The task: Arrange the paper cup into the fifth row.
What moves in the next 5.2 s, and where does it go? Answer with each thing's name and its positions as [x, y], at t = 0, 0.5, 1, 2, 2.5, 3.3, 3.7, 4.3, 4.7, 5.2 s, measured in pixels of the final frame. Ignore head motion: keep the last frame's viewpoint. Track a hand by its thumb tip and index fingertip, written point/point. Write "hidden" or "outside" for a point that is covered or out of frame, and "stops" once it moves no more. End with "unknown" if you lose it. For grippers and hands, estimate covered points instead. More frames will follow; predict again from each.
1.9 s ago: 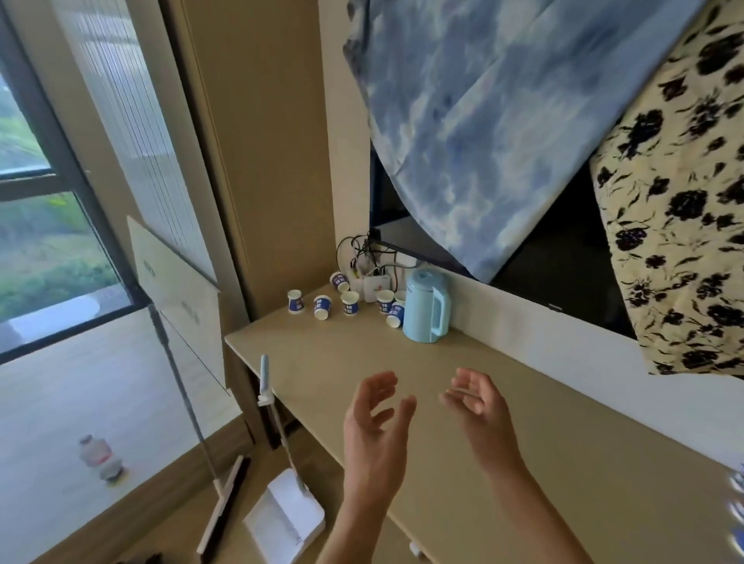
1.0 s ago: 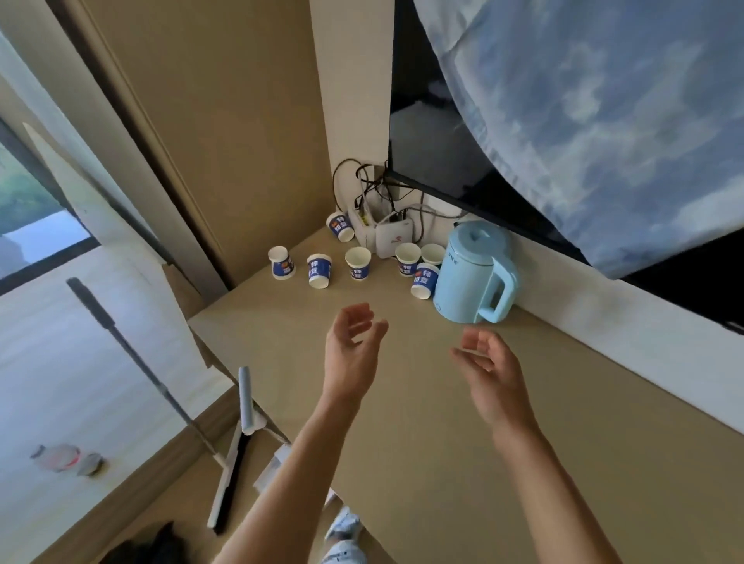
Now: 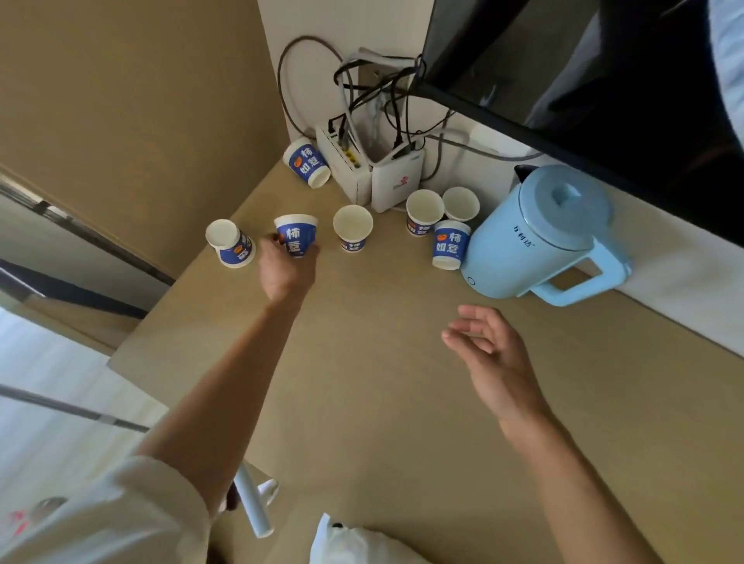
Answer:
blue and white paper cup: [295, 235] [430, 304] [457, 318] [733, 506] outside outside outside outside outside outside
blue and white paper cup: [353, 228] [353, 228] [355, 224] [611, 446] outside outside outside outside outside outside
left hand: [317, 246]/[286, 241] [437, 336]/[407, 278] [380, 245]/[342, 201] [630, 484]/[613, 405] outside outside outside outside outside outside
right hand: [440, 332]/[454, 310] [424, 296]/[437, 276] [443, 309]/[465, 292] [704, 519]/outside outside outside outside outside outside outside

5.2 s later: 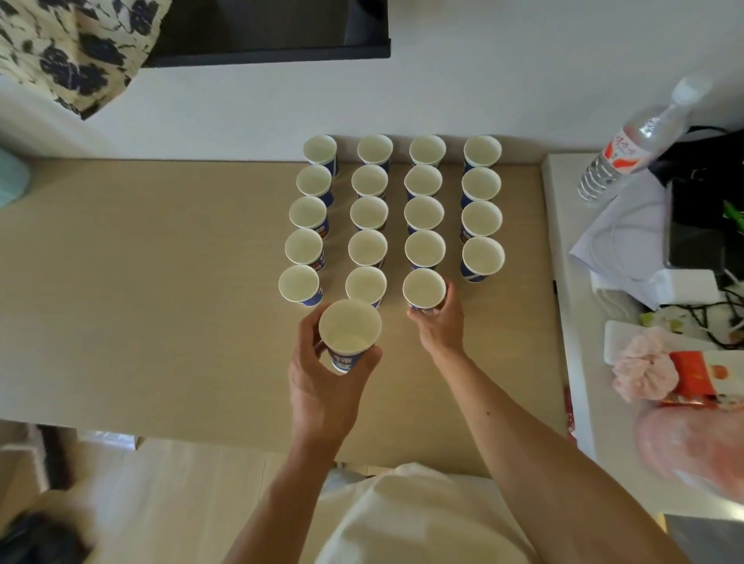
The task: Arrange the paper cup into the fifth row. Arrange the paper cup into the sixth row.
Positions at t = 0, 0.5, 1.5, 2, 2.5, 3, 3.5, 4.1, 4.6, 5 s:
blue and white paper cup: [349, 335] [399, 327] [481, 302] stops
left hand: [377, 353]/[338, 310] [419, 349]/[389, 302] [433, 347]/[411, 310] [411, 353]/[390, 323] [193, 367]/[170, 344] outside outside outside outside outside
right hand: [410, 310]/[430, 284] [419, 350]/[442, 310] [462, 319]/[486, 295] [466, 346]/[497, 318] [315, 350]/[326, 329] outside outside outside outside outside

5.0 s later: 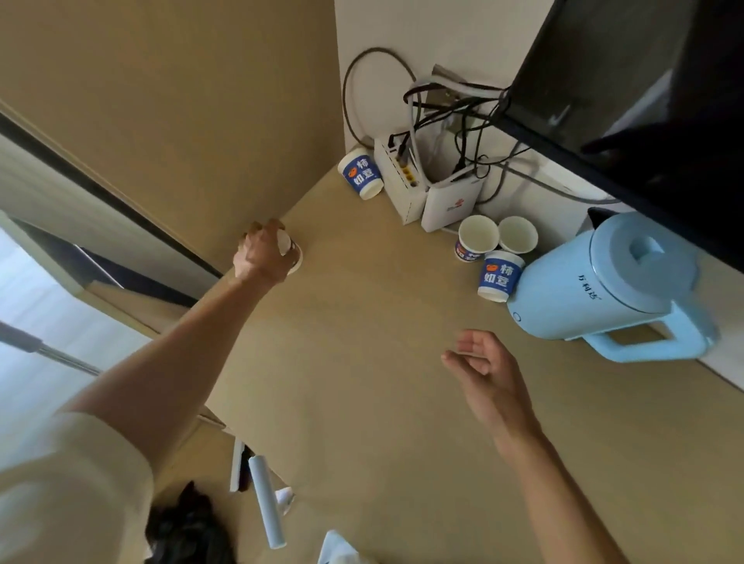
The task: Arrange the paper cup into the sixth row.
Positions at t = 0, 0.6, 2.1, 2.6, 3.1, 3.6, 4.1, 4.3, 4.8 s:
blue and white paper cup: [286, 249] [421, 294] [538, 413] outside outside outside outside outside outside
blue and white paper cup: [362, 173] [362, 173] [464, 294] outside outside outside outside outside outside
left hand: [296, 249]/[280, 231] [419, 310]/[403, 288] [484, 319]/[445, 238] outside outside outside outside outside outside
right hand: [441, 352]/[453, 337] [426, 273]/[422, 279] [530, 406]/[558, 376] outside outside outside outside outside outside

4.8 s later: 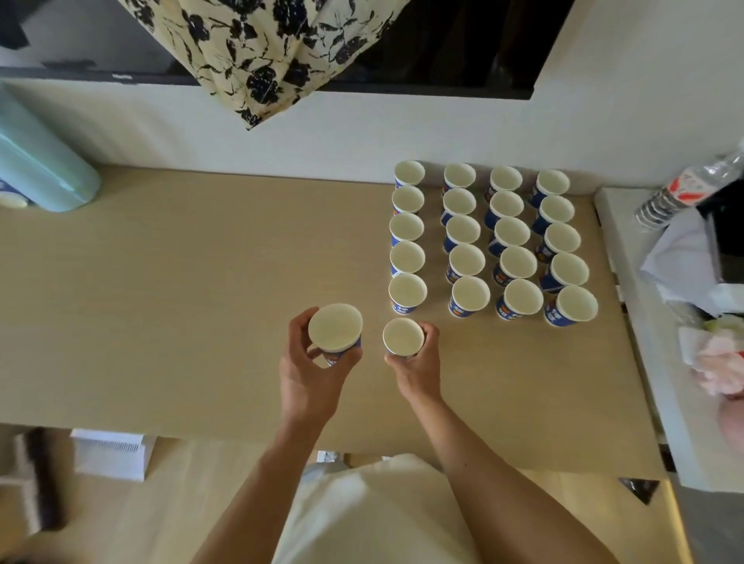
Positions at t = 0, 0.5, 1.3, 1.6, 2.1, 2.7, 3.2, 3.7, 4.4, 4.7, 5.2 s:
blue and white paper cup: [336, 333] [347, 326] [481, 323] [477, 344] [469, 335] stops
left hand: [360, 352]/[323, 313] [371, 344]/[336, 305] [494, 351]/[476, 297] [468, 354]/[431, 303] [431, 355]/[397, 318] [420, 353]/[385, 325] [236, 381]/[207, 360] outside outside outside outside
right hand: [389, 356]/[412, 328] [395, 346]/[417, 315] [465, 351]/[481, 311] [458, 362]/[480, 336] [455, 355]/[473, 330] [459, 382]/[488, 362] [328, 370]/[353, 347] [15, 379]/[54, 337] outside outside outside

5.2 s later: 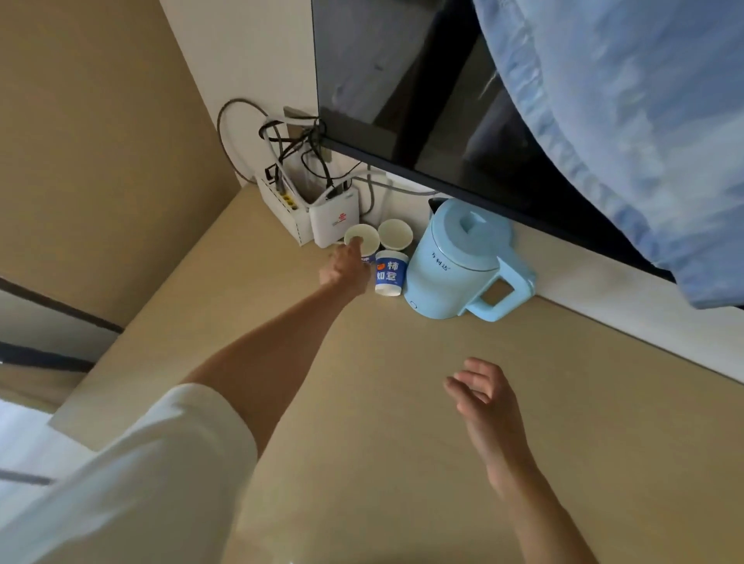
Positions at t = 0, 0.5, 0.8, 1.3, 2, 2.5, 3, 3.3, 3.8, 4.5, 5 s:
blue and white paper cup: [363, 242] [361, 265] [409, 348] [453, 376] [529, 445] outside outside outside outside outside outside
blue and white paper cup: [391, 273] [391, 273] [391, 273] [381, 270] [414, 339] outside outside outside outside outside outside
left hand: [364, 263]/[359, 240] [346, 270]/[348, 265] [383, 339]/[385, 334] [389, 274]/[360, 252] [433, 373]/[409, 331] outside outside outside outside outside outside
right hand: [445, 380]/[462, 361] [407, 376]/[431, 350] [379, 364]/[409, 328] [426, 381]/[455, 362] [501, 454]/[535, 431] outside outside outside outside outside outside

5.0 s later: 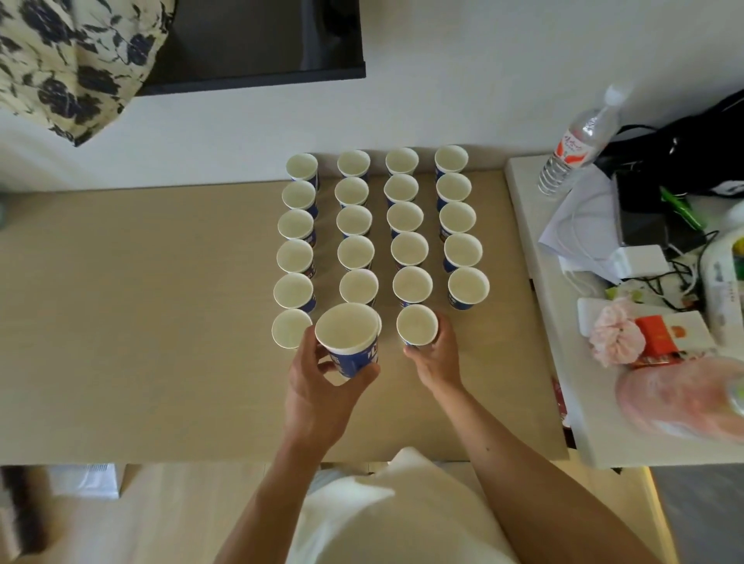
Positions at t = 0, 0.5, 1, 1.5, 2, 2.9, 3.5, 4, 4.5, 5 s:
blue and white paper cup: [350, 340] [442, 331] [487, 335] [473, 329] [472, 329] hidden hidden hidden hidden hidden
left hand: [374, 369]/[342, 328] [448, 362]/[424, 316] [454, 380]/[427, 326] [427, 388]/[403, 344] [354, 379]/[321, 348] outside outside outside outside outside
right hand: [407, 350]/[421, 317] [450, 355]/[453, 316] [458, 352]/[484, 327] [453, 345]/[476, 321] [457, 382]/[486, 358] outside outside outside outside outside

